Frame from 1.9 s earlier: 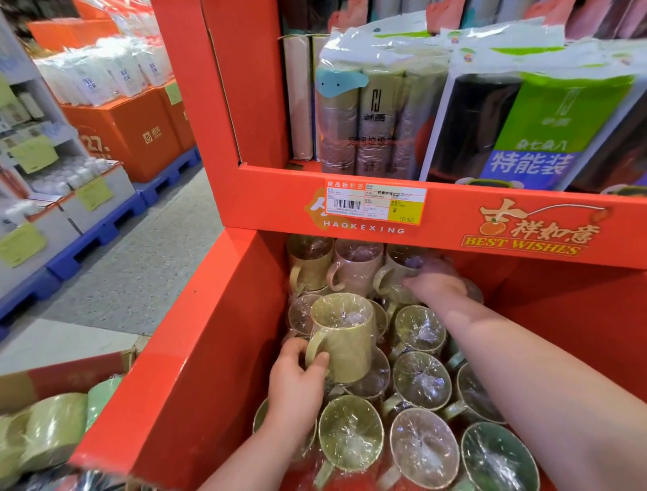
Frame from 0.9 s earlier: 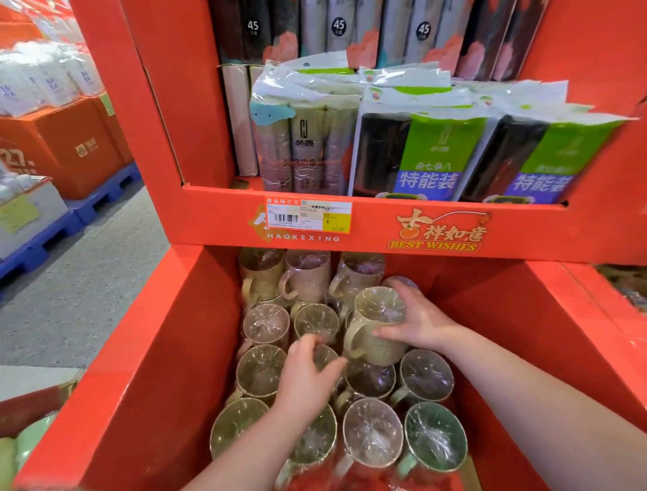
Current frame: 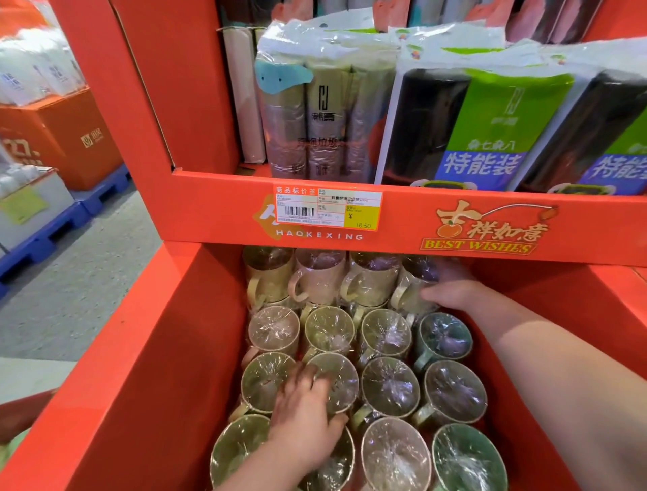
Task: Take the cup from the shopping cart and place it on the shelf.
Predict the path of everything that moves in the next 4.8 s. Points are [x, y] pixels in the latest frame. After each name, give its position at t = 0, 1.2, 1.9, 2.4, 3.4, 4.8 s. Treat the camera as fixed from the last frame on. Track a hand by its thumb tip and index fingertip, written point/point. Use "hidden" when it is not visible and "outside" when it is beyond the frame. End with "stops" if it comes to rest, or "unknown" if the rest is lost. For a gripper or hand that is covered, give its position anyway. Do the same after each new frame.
left hand: [346, 404]/[330, 364] [342, 445]/[326, 386] outside outside unknown
right hand: [415, 298]/[425, 281] [407, 405]/[389, 362] outside outside outside outside

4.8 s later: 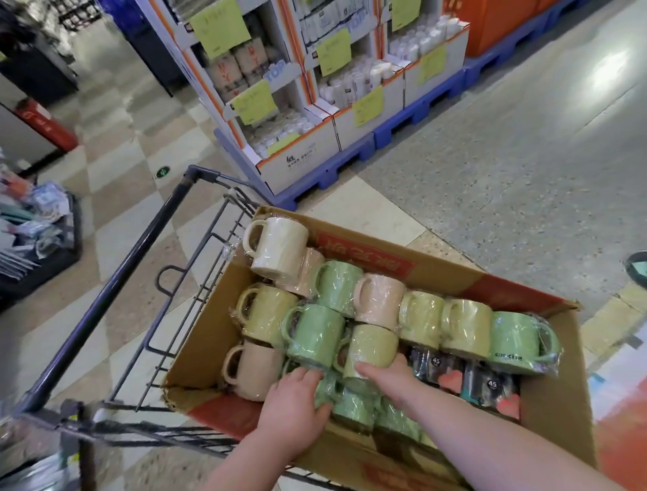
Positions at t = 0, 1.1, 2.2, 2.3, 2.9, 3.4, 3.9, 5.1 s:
yellow mug in plastic wrap: [370, 356] [333, 361] [371, 365] [381, 363] [398, 364] [401, 365] [406, 374] outside
green mug with black lettering: [517, 341] [517, 341] [512, 339] [512, 339] [515, 344] [513, 355] [509, 390] outside
left hand: [332, 394]/[326, 363] [298, 348]/[294, 356] [344, 350]/[342, 360] [354, 349]/[353, 357] [371, 348]/[373, 352] [374, 351]/[376, 356] [383, 358]/[381, 364] outside
right hand: [349, 366]/[384, 356] [341, 387]/[360, 332] [512, 350]/[542, 332] [510, 352]/[537, 334] [537, 359]/[541, 349] [527, 353]/[539, 358] [541, 396]/[545, 398] outside

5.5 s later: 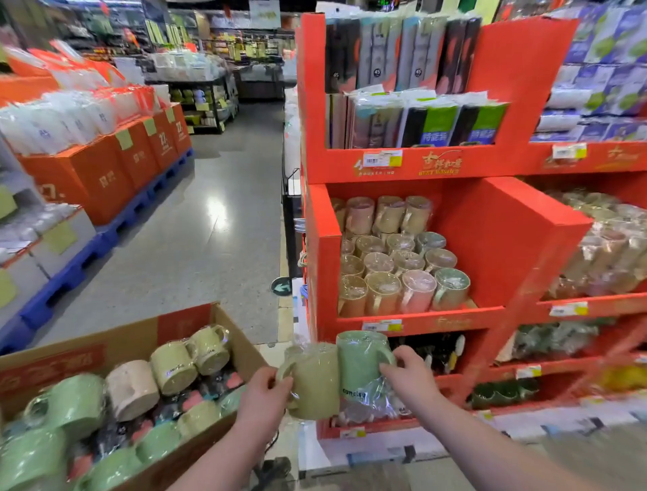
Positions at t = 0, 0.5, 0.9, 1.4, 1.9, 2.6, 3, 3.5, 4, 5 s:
yellow mug in plastic wrap: [314, 381] [422, 353] [433, 341] [427, 283] [386, 244] [354, 232] [355, 237] [353, 234] stops
green mug with black lettering: [362, 362] [464, 343] [477, 332] [473, 285] [434, 262] [411, 242] [401, 240] [399, 232] [381, 231] [375, 236]
left hand: [289, 381]/[288, 383] [406, 350]/[409, 352] [418, 336]/[423, 338] [413, 275]/[417, 277] [371, 241]/[374, 240] [345, 232]/[343, 230] [353, 239]/[338, 232] [366, 230]/[342, 216] [364, 233]/[337, 218] [358, 233]/[337, 219]
right hand: [383, 363]/[383, 362] [500, 346]/[497, 343] [516, 338]/[514, 337] [503, 287]/[506, 288] [455, 261]/[459, 260] [429, 239]/[435, 235] [415, 238]/[422, 236] [412, 234]/[423, 234] [382, 240]/[387, 237] [386, 231]/[388, 225]

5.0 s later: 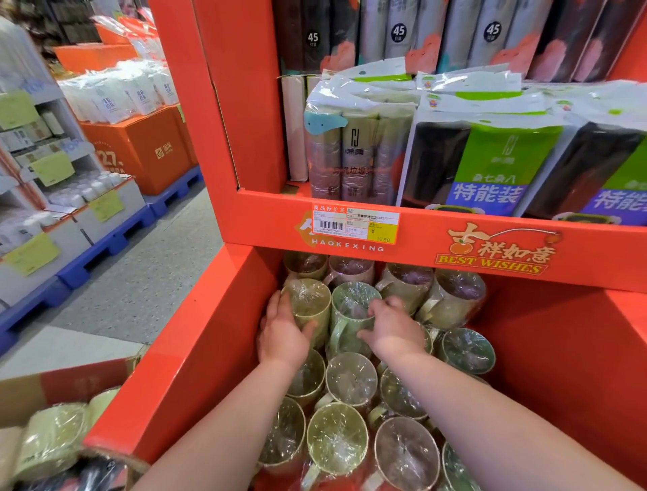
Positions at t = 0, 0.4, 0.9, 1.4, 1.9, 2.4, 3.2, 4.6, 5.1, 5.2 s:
pink mug with black lettering: hidden hidden hidden hidden [6, 451] [6, 451] [6, 451] outside outside outside
left hand: [311, 319]/[285, 287] [316, 323]/[295, 291] [333, 394]/[335, 352] [325, 464]/[332, 403] outside outside outside outside outside outside
right hand: [360, 326]/[370, 311] [372, 341]/[372, 303] [386, 383]/[386, 353] [396, 467]/[394, 424] outside outside outside outside outside outside

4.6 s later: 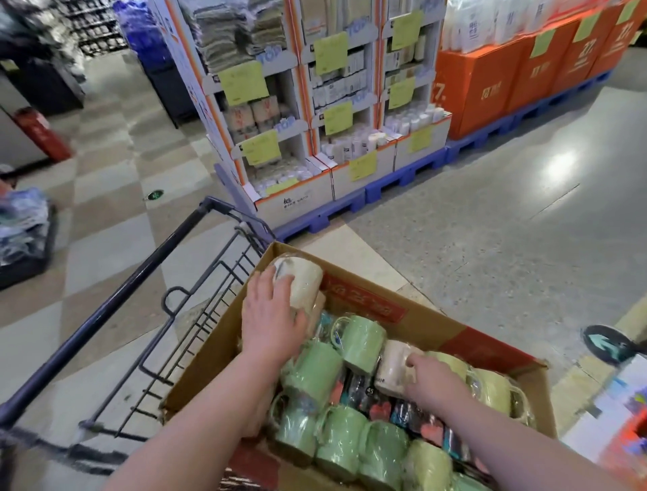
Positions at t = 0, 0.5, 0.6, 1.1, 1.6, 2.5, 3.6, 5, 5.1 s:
white mug in plastic wrap: [298, 282] [293, 289] [293, 291] [303, 311] [315, 331] [389, 485] outside outside outside
pink mug with black lettering: [397, 368] [392, 367] [394, 369] [395, 382] [393, 392] outside hidden hidden hidden
left hand: [300, 303]/[287, 269] [287, 272]/[274, 272] [282, 275]/[273, 278] [290, 282]/[277, 277] [292, 319]/[284, 318] outside unknown
right hand: [409, 379]/[404, 363] [387, 354]/[400, 353] [388, 351]/[403, 355] [407, 374]/[418, 363] [414, 401]/[417, 402] outside unknown

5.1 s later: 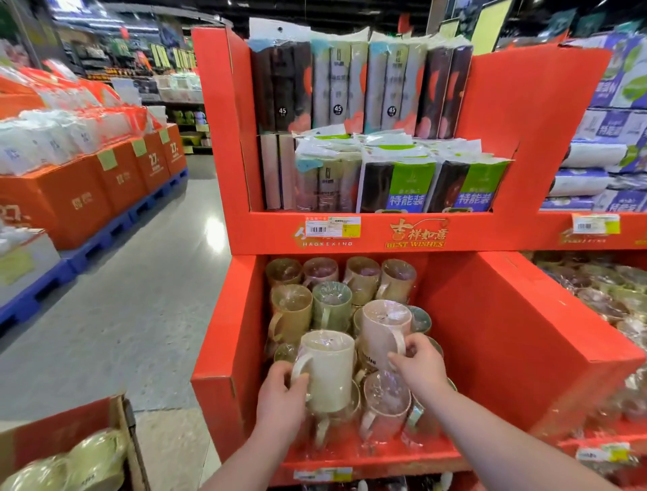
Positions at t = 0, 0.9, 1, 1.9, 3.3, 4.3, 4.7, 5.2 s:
white mug in plastic wrap: [328, 371] [310, 351] [312, 350] [322, 350] [408, 313] [401, 304] [408, 307] [408, 307]
pink mug with black lettering: [384, 334] [369, 312] [369, 313] [362, 306] [368, 308] stops
left hand: [301, 375]/[303, 377] [289, 359]/[291, 364] [290, 359]/[292, 363] [298, 358]/[300, 361] [348, 391]/[331, 354] [338, 386]/[324, 353] [337, 388]/[329, 357] [335, 426]/[322, 390]
right hand: [391, 355]/[399, 351] [376, 322]/[378, 314] [377, 323]/[381, 301] [362, 313]/[375, 281] [406, 319]/[410, 277] [393, 313]/[389, 285] [384, 356]/[382, 340] [379, 405]/[374, 381]

